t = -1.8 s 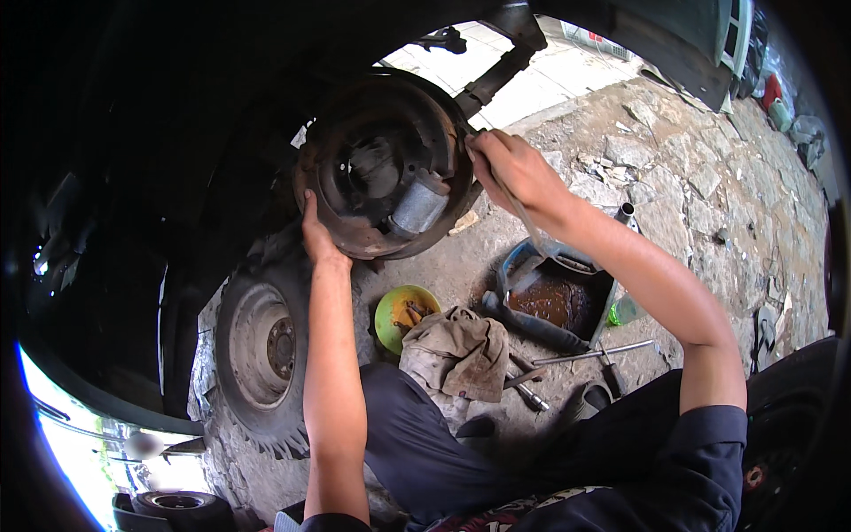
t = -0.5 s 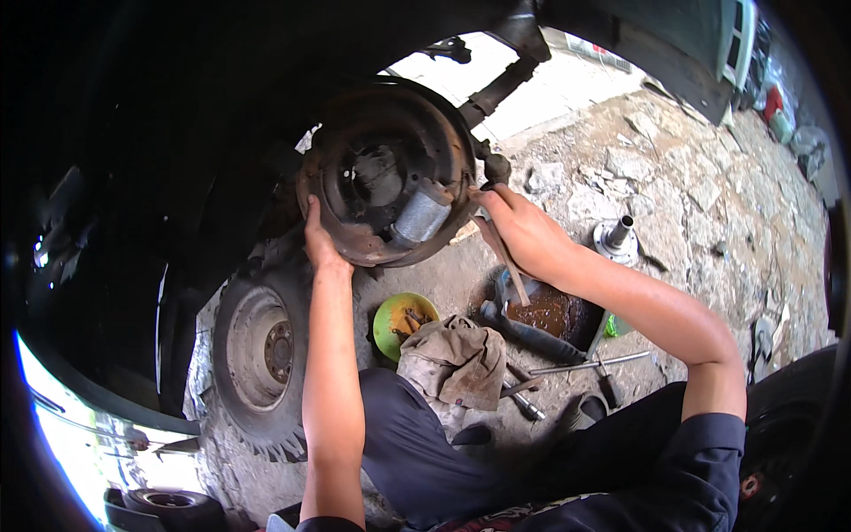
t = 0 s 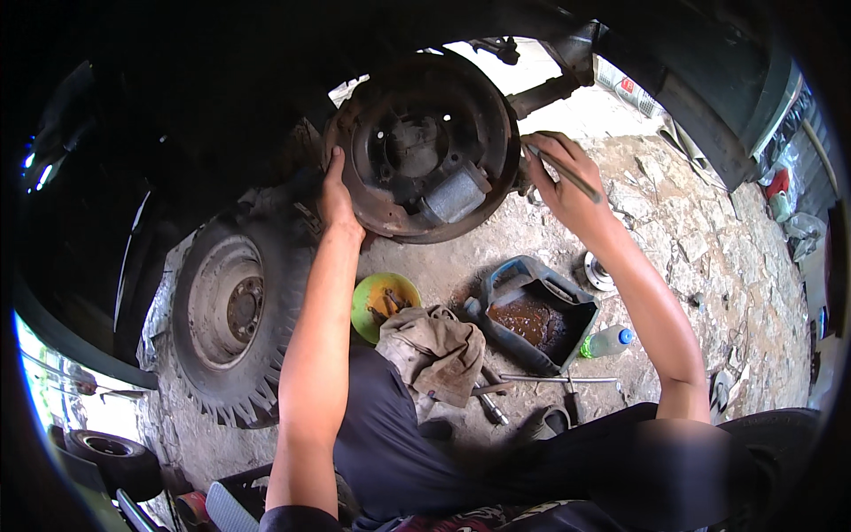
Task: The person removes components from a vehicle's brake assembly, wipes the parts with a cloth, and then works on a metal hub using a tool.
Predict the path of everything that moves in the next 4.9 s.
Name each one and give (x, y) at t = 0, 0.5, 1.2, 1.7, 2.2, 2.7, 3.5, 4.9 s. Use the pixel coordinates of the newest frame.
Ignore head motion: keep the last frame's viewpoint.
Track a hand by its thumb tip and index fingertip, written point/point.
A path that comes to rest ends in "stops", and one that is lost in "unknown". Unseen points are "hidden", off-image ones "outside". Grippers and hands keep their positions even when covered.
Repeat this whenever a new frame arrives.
wooden-handled wire brush: (560, 170) (553, 148) (559, 176) (545, 194) (551, 184) (541, 242) (554, 225) (567, 243)
right hand: (532, 159)/(527, 139) (528, 158)/(527, 136) (531, 172)/(527, 162) (529, 190)/(521, 171) (531, 184)/(522, 167) (501, 228)/(505, 201) (521, 200)/(518, 179) (524, 211)/(520, 189)

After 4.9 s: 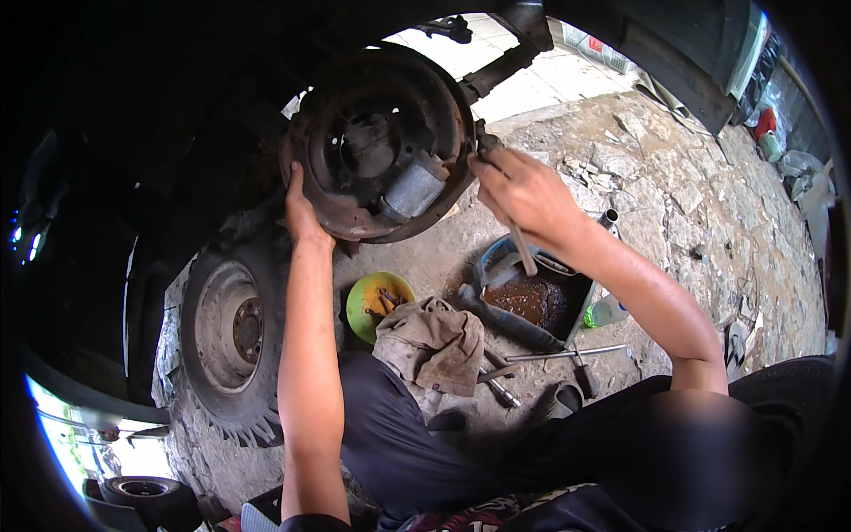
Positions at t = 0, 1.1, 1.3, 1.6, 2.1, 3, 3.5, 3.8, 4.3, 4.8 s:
wooden-handled wire brush: (508, 223) (488, 374) (497, 371) (460, 388) stops
dirty beige cloth: (431, 346) (431, 346) (431, 346) (431, 346) (423, 347) (465, 274) (443, 284) (415, 308) (437, 309) (463, 285)
right hand: (491, 190)/(482, 168) (498, 371)/(496, 359) (529, 371)/(525, 360) (479, 328)/(477, 316) (463, 351)/(448, 343) (478, 152)/(499, 121) (462, 170)/(483, 132) (416, 228)/(428, 199) (487, 236)/(458, 239) (478, 196)/(488, 184)

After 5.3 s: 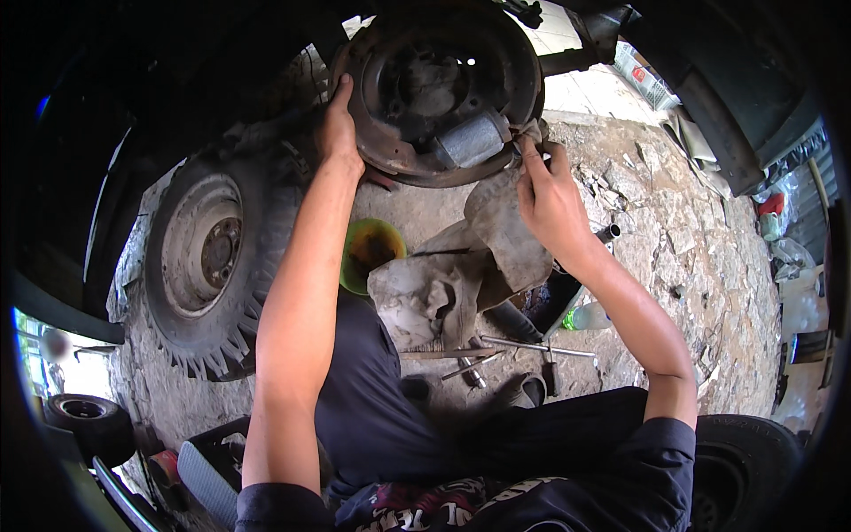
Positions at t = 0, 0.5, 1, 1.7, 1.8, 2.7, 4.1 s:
dirty beige cloth: (479, 255) (449, 269) (472, 265) (435, 278) (436, 278) (507, 261) (449, 284)
right hand: (528, 177)/(527, 142) (456, 214)/(462, 170) (503, 219)/(491, 170) (421, 223)/(409, 175) (424, 221)/(412, 173) (536, 194)/(526, 144) (445, 242)/(433, 185)

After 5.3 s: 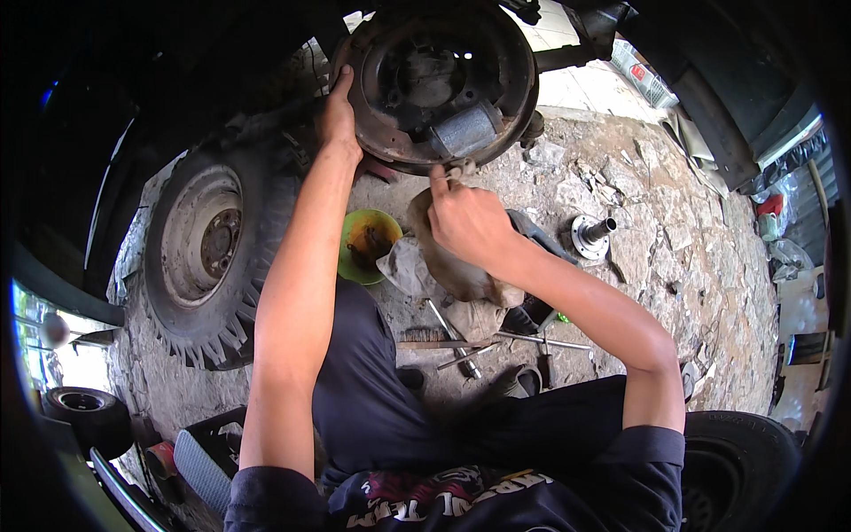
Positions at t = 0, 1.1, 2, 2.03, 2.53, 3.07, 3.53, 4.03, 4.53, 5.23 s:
dirty beige cloth: (455, 270) (482, 244) (452, 273) (448, 273) (462, 272) (456, 269) (446, 279) (430, 254) (430, 244) (430, 244)
right hand: (439, 207)/(443, 167) (520, 154)/(525, 126) (452, 209)/(455, 168) (441, 208)/(442, 166) (411, 247)/(382, 227) (364, 256)/(347, 228) (477, 290)/(479, 250) (457, 230)/(466, 207) (469, 336)/(462, 325) (462, 369)/(463, 361)

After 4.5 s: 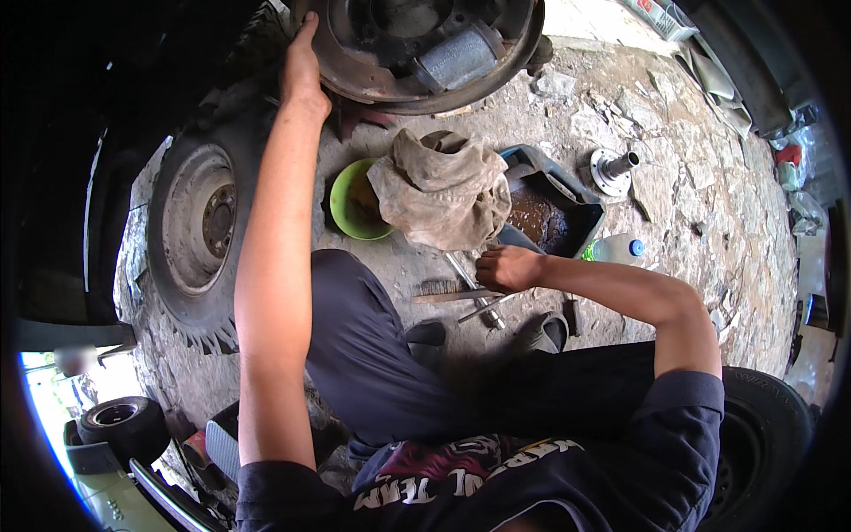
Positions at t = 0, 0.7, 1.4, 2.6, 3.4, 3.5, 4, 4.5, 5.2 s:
flat metal chisel: (487, 307) (484, 312) (505, 159) (384, 31) (395, 32) outside (429, 18) outside outside
round rusty brake backing plate: (419, 27) (419, 23) (417, 13) (415, 10) (419, 11) (415, 10) (419, 10) (418, 14) (406, 11)
left hand: (314, 14)/(325, 24) (317, 19)/(327, 29) (321, 14)/(343, 32) (307, 39)/(344, 33) (310, 37)/(337, 41) (305, 40)/(331, 43) (305, 42)/(335, 43) (303, 43)/(335, 44) (292, 36)/(311, 46)
right hand: (489, 285)/(481, 274) (485, 319)/(485, 310) (498, 170)/(495, 173) (406, 44)/(389, 22) (430, 40)/(409, 23) (445, 17)/(430, 1) (424, 44)/(409, 33) outside outside/(497, 4)

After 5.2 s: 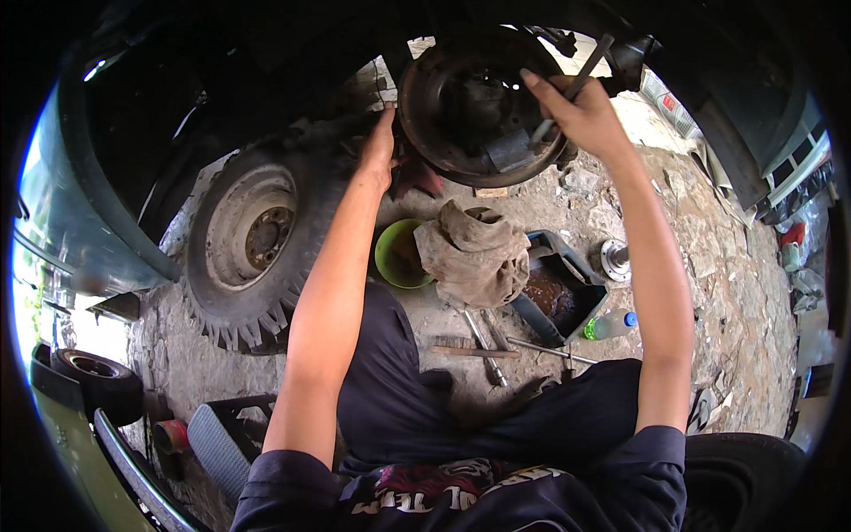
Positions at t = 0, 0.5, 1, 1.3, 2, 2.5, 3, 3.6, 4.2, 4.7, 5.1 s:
flat metal chisel: (574, 86) (641, 147) (632, 134) (626, 132) (575, 210) (560, 191) (560, 182) (642, 214) (607, 252) (655, 276) (692, 361)
flanged metal hub spindle: (613, 258) (613, 258) (613, 258) (613, 258) (613, 258) (613, 258) (613, 258) (613, 258) (614, 258) (667, 262) (695, 323)
round rusty brake backing plate: (481, 108) (489, 109) (508, 109) (518, 109) (512, 108) (511, 107) (514, 108) (542, 106) stops
left hand: (392, 100)/(398, 112) (447, 101)/(424, 87) (516, 130)/(509, 117) (527, 130)/(514, 121) (518, 128)/(507, 125) (520, 129)/(509, 125) (523, 132)/(510, 126) (583, 224)/(605, 212) (614, 251)/(629, 239) (574, 267)/(571, 266) (655, 305)/(645, 360)
right hand: (523, 83)/(542, 114) (599, 137)/(601, 142) (595, 119)/(591, 120) (591, 113)/(584, 111) (549, 175)/(567, 158) (550, 156)/(562, 142) (556, 144)/(566, 130) (642, 200)/(643, 201) (621, 250)/(624, 244) (662, 267)/(670, 273) (698, 349)/(711, 353)

